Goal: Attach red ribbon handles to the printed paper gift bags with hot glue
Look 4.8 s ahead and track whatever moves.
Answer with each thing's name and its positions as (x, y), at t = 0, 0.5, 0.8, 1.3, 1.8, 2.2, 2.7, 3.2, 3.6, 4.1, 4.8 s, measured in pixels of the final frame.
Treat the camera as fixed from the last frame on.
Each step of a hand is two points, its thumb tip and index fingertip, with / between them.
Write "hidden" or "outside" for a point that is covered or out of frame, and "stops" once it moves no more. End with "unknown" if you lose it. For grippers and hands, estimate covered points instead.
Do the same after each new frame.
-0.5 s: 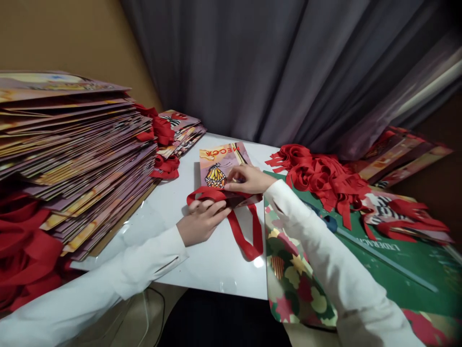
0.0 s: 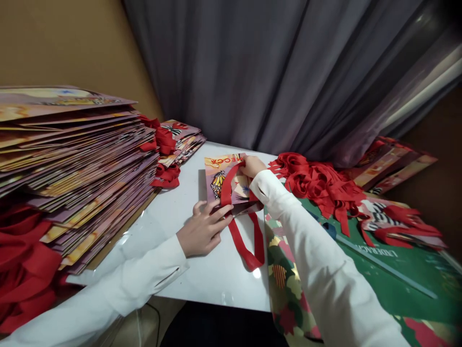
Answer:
blue hot glue gun: (328, 229) (328, 229) (328, 229) (328, 229) (328, 229) (328, 229) (328, 229) (316, 229) (326, 224) (310, 214) (264, 208)
right hand: (241, 168)/(241, 163) (242, 243)/(243, 237) (251, 223)/(249, 214) (245, 227)/(240, 216) (232, 248)/(229, 230) (232, 252)/(228, 234) (243, 228)/(246, 214) (311, 247)/(325, 259) (316, 248)/(318, 242) (300, 241)/(295, 234) (270, 220)/(267, 218)

